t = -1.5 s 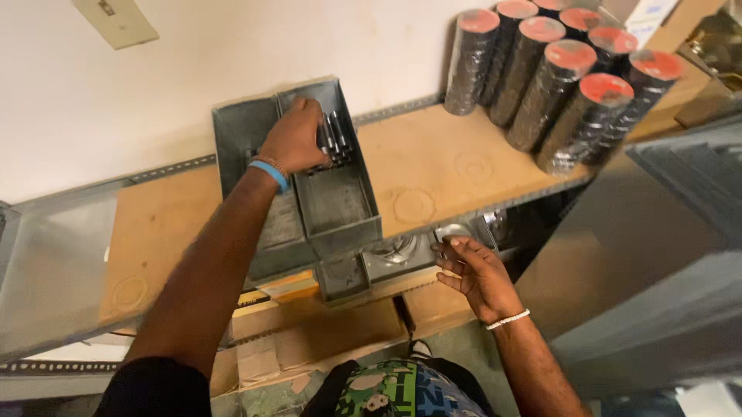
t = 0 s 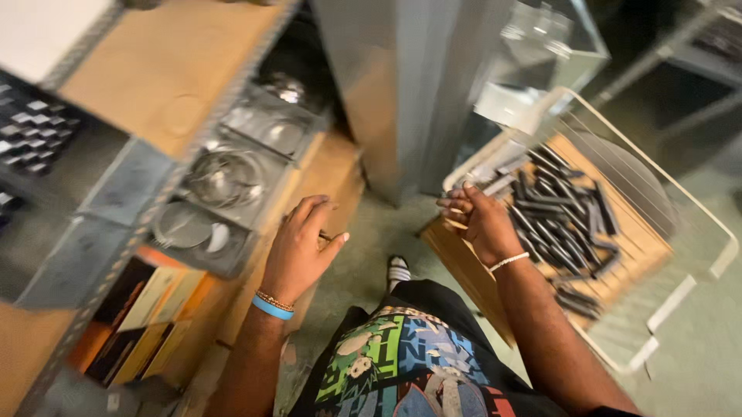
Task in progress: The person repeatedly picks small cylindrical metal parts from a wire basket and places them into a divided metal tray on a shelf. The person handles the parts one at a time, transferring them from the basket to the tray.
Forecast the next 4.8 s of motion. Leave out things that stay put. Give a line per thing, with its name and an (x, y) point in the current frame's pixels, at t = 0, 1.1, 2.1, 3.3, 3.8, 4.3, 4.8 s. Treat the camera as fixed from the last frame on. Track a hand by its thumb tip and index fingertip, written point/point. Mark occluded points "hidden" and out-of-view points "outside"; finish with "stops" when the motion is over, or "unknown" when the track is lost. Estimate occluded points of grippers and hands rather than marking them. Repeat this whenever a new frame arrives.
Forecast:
dark cylindrical metal part: hidden (523, 287) (495, 253) (34, 233) outside outside hidden
left hand: (343, 240)/(335, 207) (464, 287)/(461, 262) (500, 321)/(500, 242) (112, 249)/outside (4, 229)/outside outside (270, 241)/(240, 221)
right hand: (466, 184)/(453, 194) (521, 288)/(525, 281) (500, 238)/(491, 225) (204, 173)/(179, 154) (220, 127)/(200, 121) (236, 100)/(213, 115) (398, 168)/(377, 165)

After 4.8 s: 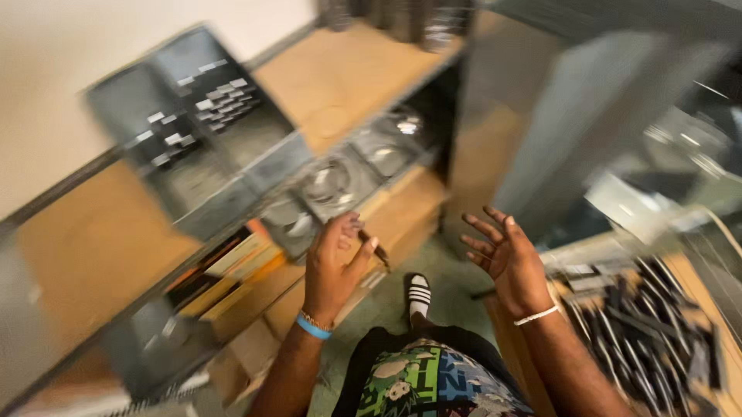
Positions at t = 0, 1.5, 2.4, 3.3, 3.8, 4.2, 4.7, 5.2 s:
dark cylindrical metal part: hidden (623, 398) (415, 302) (228, 84) hidden hidden hidden hidden
left hand: (374, 241)/(356, 214) (569, 370)/(550, 337) (430, 347)/(412, 285) (246, 106)/(218, 76) (273, 112)/(263, 88) (388, 234)/(389, 210) (470, 326)/(474, 303) (550, 370)/(556, 350)
right hand: (509, 219)/(485, 209) outside/(643, 416) (422, 294)/(405, 288) (371, 134)/(363, 137) (390, 121)/(368, 144) (464, 206)/(439, 220) (610, 335)/(621, 330) outside

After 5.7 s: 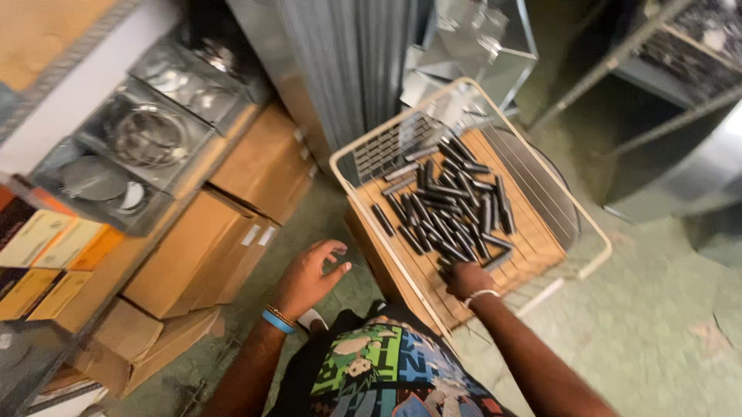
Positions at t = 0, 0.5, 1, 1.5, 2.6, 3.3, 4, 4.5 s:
dark cylindrical metal part: (446, 272) (312, 230) (96, 222) outside hidden hidden hidden hidden
left hand: (343, 270)/(345, 252) (303, 288)/(282, 198) (133, 248)/(67, 192) outside outside (277, 210)/(278, 195) (353, 256)/(349, 240) (340, 249)/(337, 233)
right hand: (448, 289)/(457, 278) (303, 229)/(314, 220) (144, 207)/(143, 205) (99, 111)/(98, 119) (168, 96)/(168, 123) (417, 208)/(426, 212) (450, 275)/(455, 263) (452, 266)/(455, 269)

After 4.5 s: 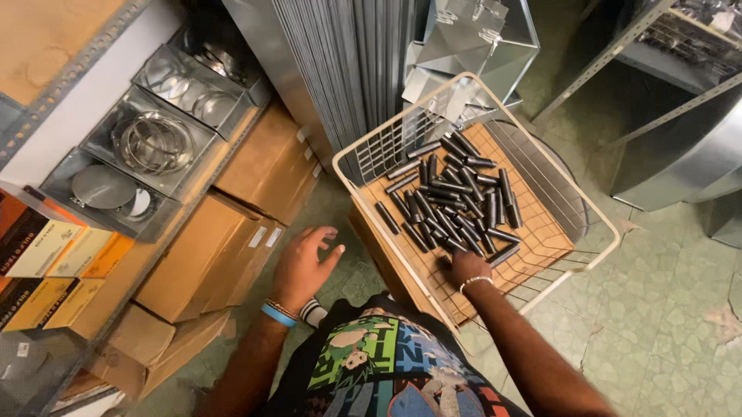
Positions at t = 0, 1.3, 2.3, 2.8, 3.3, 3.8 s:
dark cylindrical metal part: (446, 263) (116, 218) outside outside hidden hidden
left hand: (339, 252)/(336, 235) (137, 249)/(77, 192) outside outside outside (211, 189)/(207, 173)
right hand: (455, 263)/(458, 266) (131, 221)/(127, 216) (84, 89)/(86, 93) (98, 84)/(98, 88) (125, 69)/(129, 89) (308, 175)/(307, 179)

